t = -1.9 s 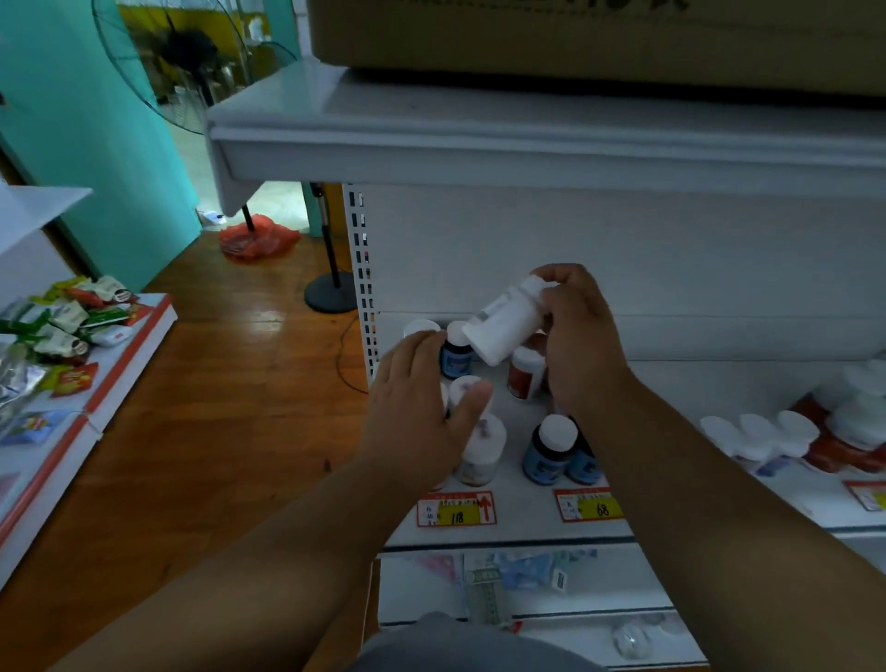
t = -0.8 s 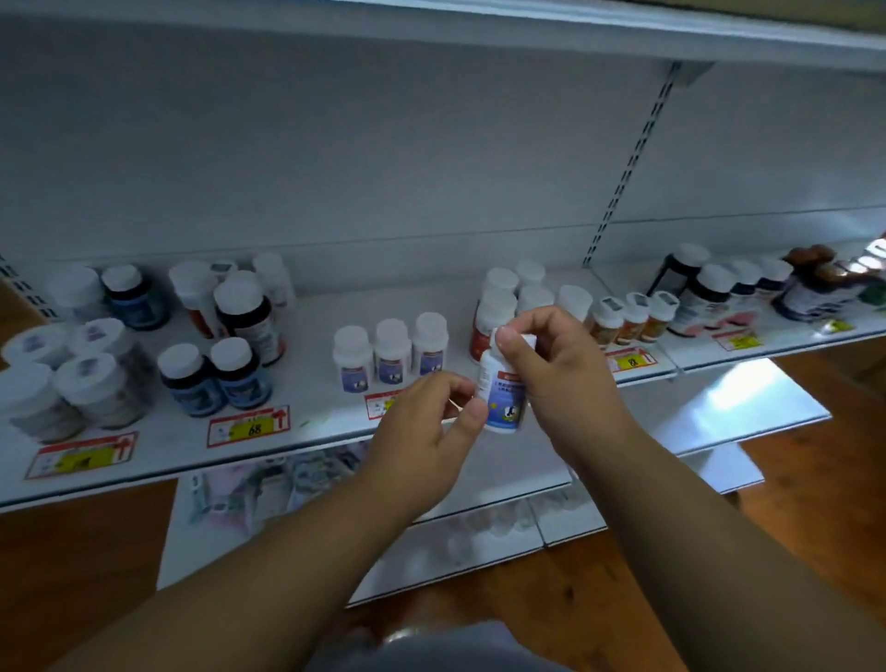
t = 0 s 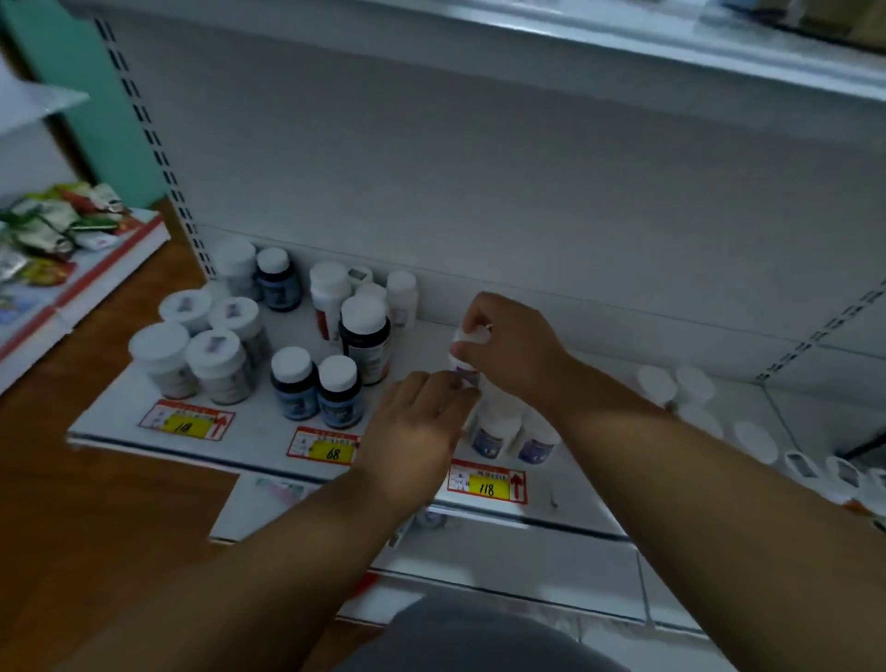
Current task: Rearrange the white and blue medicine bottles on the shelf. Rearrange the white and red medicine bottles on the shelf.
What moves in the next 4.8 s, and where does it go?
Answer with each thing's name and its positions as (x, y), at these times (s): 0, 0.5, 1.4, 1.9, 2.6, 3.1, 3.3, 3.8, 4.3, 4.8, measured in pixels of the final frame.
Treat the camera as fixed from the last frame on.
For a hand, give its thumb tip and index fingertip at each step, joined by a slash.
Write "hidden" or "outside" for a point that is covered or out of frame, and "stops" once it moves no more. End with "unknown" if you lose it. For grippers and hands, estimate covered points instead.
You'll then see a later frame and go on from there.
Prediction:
small white bottle with blue label: (468, 358) (448, 369) stops
dark bottle with white and pink label: (365, 339) (365, 339) (380, 317) (561, 380) outside outside outside outside hidden hidden
left hand: (447, 425)/(467, 389) (453, 428)/(469, 389) (360, 369)/(354, 332) (541, 430)/(537, 397) outside outside outside outside outside (818, 626)/(709, 542)
right hand: (454, 342)/(471, 330) (457, 352)/(444, 347) (375, 290)/(401, 270) (583, 295)/(600, 282) outside outside outside outside outside (807, 545)/(778, 517)

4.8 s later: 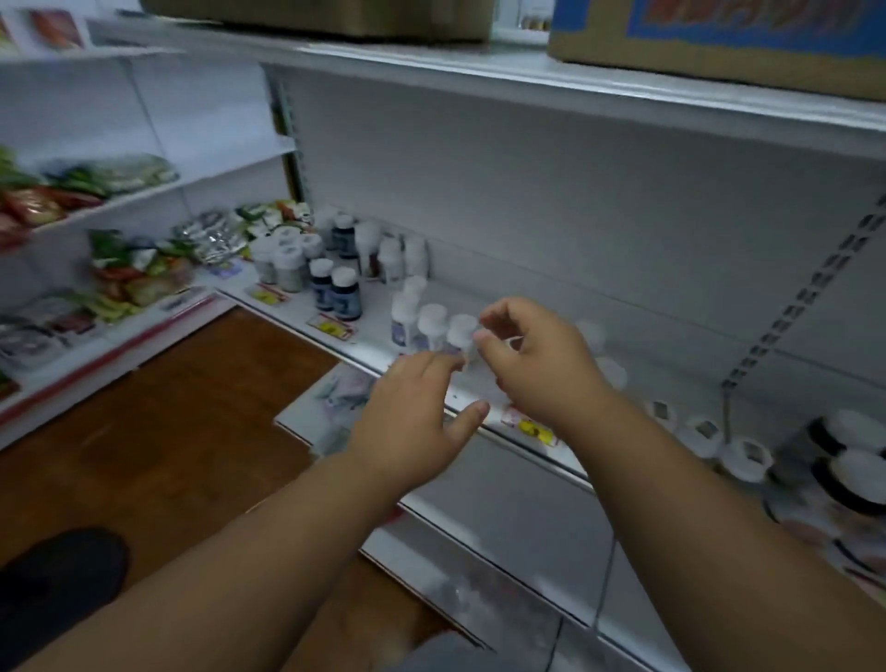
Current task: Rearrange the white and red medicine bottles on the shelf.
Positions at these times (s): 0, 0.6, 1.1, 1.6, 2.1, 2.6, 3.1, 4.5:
small white bottle with blue label: (392, 259) (392, 259) (386, 266) (430, 241) (460, 310) (459, 310) hidden hidden
small white bottle with blue label: (415, 255) (415, 255) (415, 255) (415, 255) (415, 255) (415, 255) (414, 253) (475, 319)
left hand: (494, 403)/(472, 365) (388, 294)/(374, 269) (347, 257)/(350, 238) (368, 269)/(384, 254) (430, 332)/(442, 273) (432, 334)/(443, 279) (380, 268)/(389, 240) (429, 336)/(455, 281)
right hand: (484, 336)/(484, 328) (389, 247)/(391, 248) (376, 252)/(385, 238) (420, 222)/(428, 212) (445, 298)/(450, 291) (450, 298)/(451, 290) (406, 237)/(413, 231) (467, 303)/(472, 301)

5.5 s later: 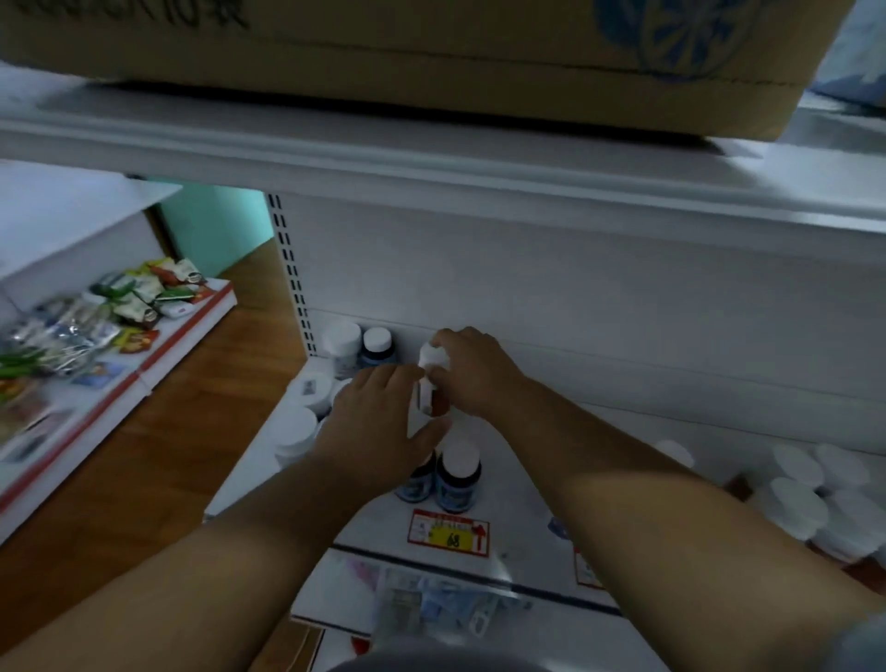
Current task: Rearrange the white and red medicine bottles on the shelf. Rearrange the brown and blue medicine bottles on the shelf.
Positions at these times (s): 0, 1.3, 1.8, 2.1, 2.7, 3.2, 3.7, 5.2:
white bottle with red label: (433, 380) outside outside outside (819, 467) (820, 471) hidden hidden
left hand: (454, 415)/(428, 375) outside outside outside/(852, 444) outside/(832, 438) outside/(826, 445) outside/(841, 436) (435, 420)/(409, 370)
right hand: (430, 365)/(438, 342) outside outside outside (846, 462)/(825, 464) (840, 443)/(827, 464) outside/(867, 462) (449, 358)/(457, 350)

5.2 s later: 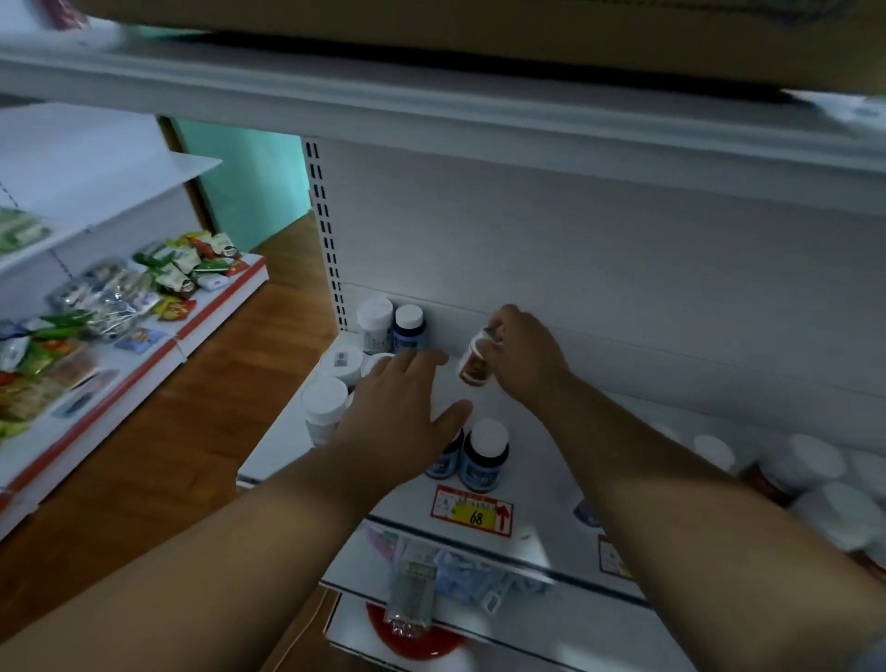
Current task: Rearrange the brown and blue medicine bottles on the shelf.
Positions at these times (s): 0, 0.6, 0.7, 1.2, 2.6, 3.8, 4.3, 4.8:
small white bottle with orange and green label: (479, 359) outside outside outside outside stops
dark bottle with blue label and white cap: (407, 330) (407, 330) (407, 330) (407, 330) (407, 330) (410, 334) (541, 422) (520, 468)
left hand: (469, 398)/(445, 347) outside/(862, 458) outside outside (814, 565)/(802, 518) (355, 376)/(364, 347) (479, 462)/(495, 409) (498, 463)/(495, 410)
right hand: (484, 339)/(491, 331) outside outside outside outside (403, 328)/(412, 320) (536, 413)/(559, 395) (519, 457)/(533, 426)

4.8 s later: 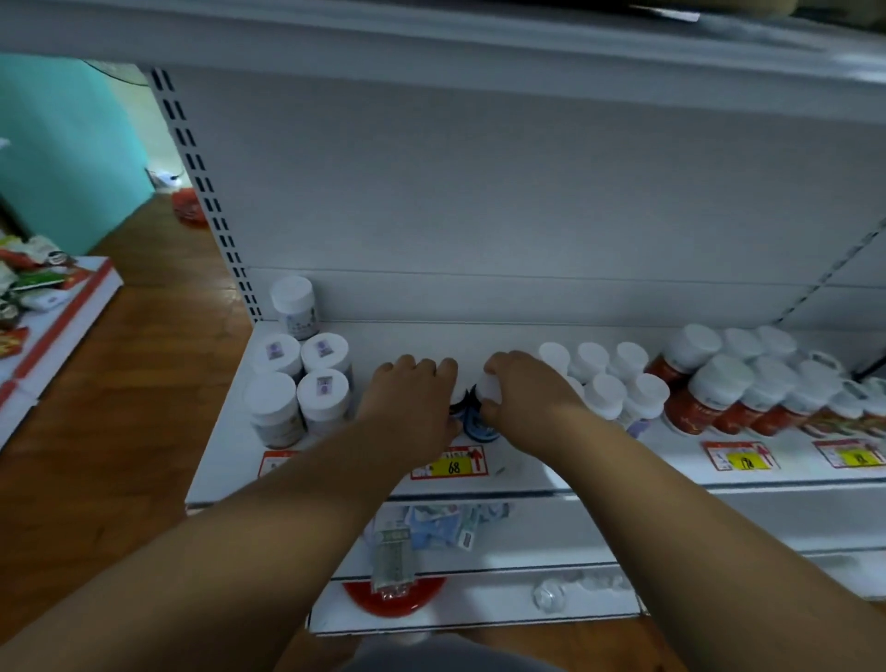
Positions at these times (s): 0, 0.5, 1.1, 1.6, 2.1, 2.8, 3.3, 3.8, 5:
white bottle with black Chinese lettering: (295, 306) (295, 306) (281, 307) (330, 297) outside outside outside outside outside
left hand: (464, 411)/(448, 364) (371, 371)/(354, 321) (191, 323)/(188, 275) (287, 316)/(315, 265) outside/(873, 549) outside outside outside outside
right hand: (483, 400)/(486, 370) (385, 334)/(389, 307) (268, 293)/(282, 287) (293, 224)/(320, 245) outside outside outside outside outside

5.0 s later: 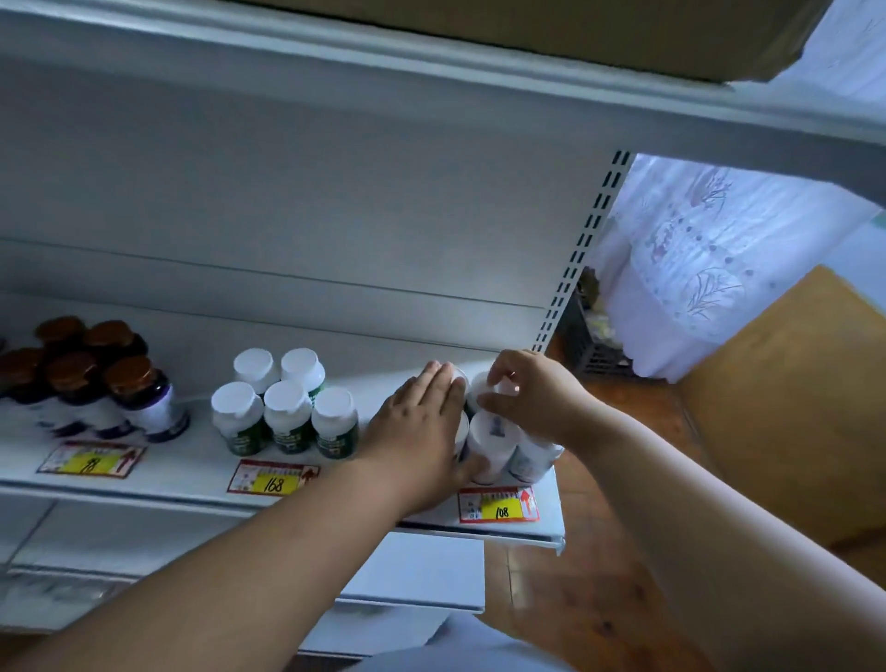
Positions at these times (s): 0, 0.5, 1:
right hand: (477, 399)/(491, 382) (479, 388)/(491, 376) (495, 374)/(501, 367)

